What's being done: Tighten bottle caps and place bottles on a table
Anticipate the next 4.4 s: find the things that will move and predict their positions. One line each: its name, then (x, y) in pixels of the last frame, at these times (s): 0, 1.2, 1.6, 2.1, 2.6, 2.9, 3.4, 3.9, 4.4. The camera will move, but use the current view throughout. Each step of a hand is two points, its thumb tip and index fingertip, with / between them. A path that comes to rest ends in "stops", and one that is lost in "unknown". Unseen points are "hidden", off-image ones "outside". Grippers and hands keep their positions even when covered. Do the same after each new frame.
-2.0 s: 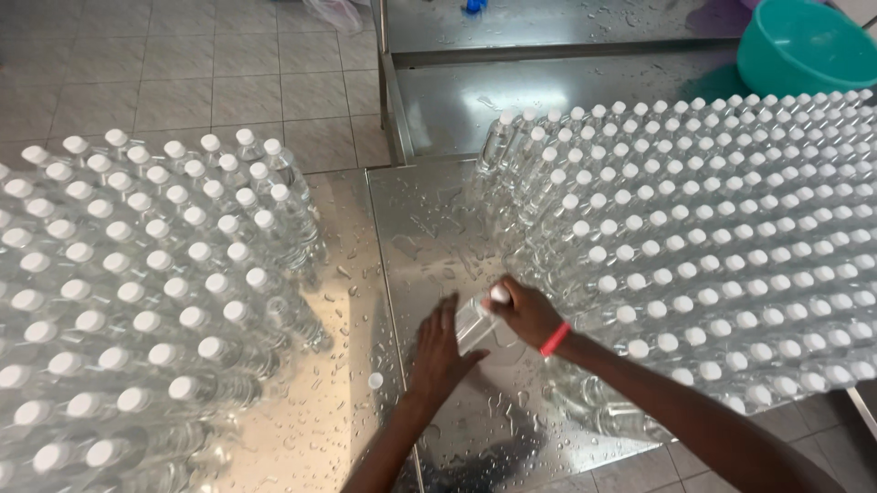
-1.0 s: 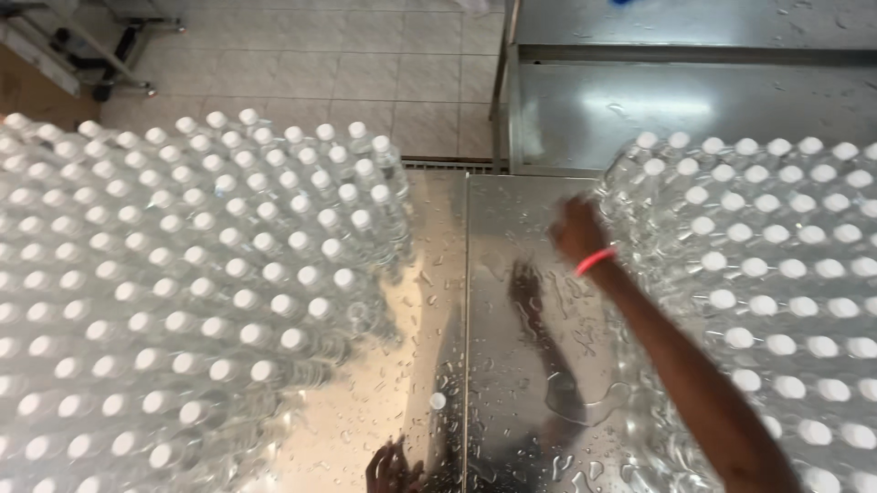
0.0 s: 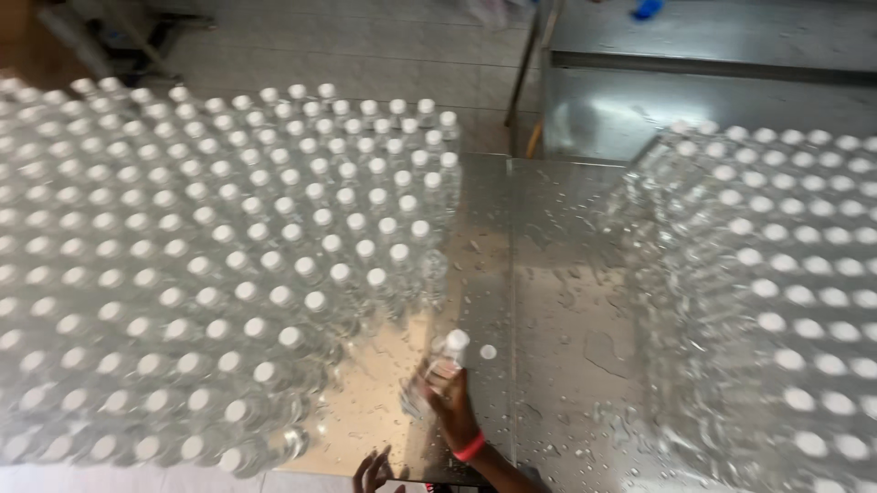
clear water bottle with white cap: (438, 370) (617, 370) (619, 369) (581, 384) (559, 395) (529, 406) (530, 437) (523, 490) (529, 476)
left hand: (409, 476)/(382, 450) (474, 441)/(467, 414) (477, 442)/(472, 414) (481, 452)/(478, 415) (588, 449)/(544, 375) (554, 442)/(534, 392) (534, 474)/(533, 435) outside outside
right hand: (422, 393)/(436, 367) (608, 401)/(618, 364) (613, 405)/(627, 358) (582, 379)/(560, 384) (526, 432)/(561, 394) (581, 435)/(587, 389) (556, 421)/(573, 439) outside/(556, 474) outside/(588, 470)

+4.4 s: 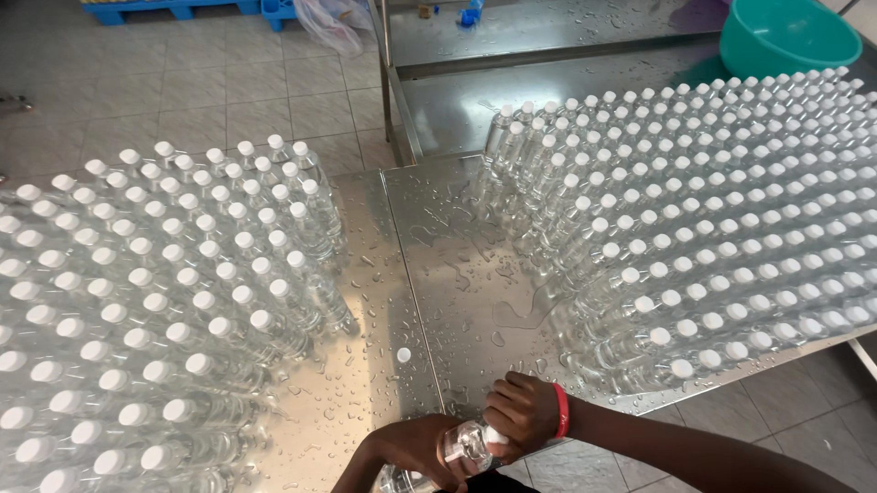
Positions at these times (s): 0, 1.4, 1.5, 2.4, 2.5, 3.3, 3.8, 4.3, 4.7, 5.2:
clear water bottle with white cap: (445, 453) (518, 171) stops
clear water bottle with white cap: (286, 338) (286, 338) (286, 338) (289, 340) (309, 348) (489, 367) (495, 366) (501, 335) (497, 335) (483, 366)
left hand: outside/(478, 465) (406, 410)/(392, 390) (409, 412)/(390, 396) outside outside (421, 456)/(404, 414) (436, 455)/(420, 415) (465, 411)/(454, 373) (456, 426)/(447, 389) (454, 423)/(446, 396)
right hand: (488, 454)/(499, 426) (518, 156)/(521, 149) (519, 156)/(521, 144) (266, 353)/(302, 321) (289, 372)/(310, 337) (487, 374)/(488, 373) (494, 375)/(497, 372) (487, 375)/(508, 335) (482, 369)/(502, 334) (478, 373)/(480, 369)

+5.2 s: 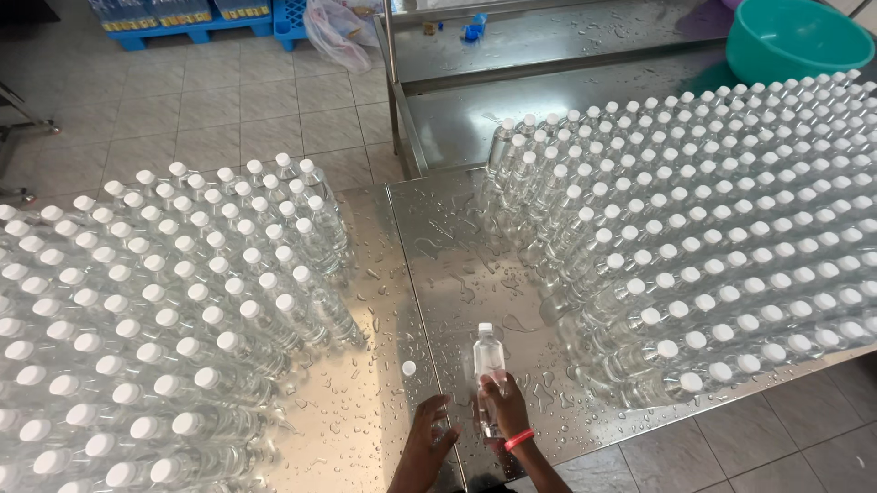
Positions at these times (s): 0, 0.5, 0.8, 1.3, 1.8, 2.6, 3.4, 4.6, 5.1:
clear water bottle with white cap: (491, 375) (437, 383) (452, 416) (433, 419) (457, 427) (458, 473) (487, 326) hidden hidden
left hand: (460, 433)/(452, 406) (471, 412)/(444, 374) (467, 458)/(448, 398) (441, 430)/(441, 399) (459, 460)/(456, 413) outside/(494, 475) (509, 343)/(494, 305) outside/(350, 477) outside
right hand: (484, 382)/(488, 378) (486, 407)/(480, 381) (481, 416)/(477, 392) (487, 393)/(508, 421) (487, 430)/(504, 417) (501, 477)/(507, 441) (523, 311)/(524, 306) (331, 404)/(318, 382) outside

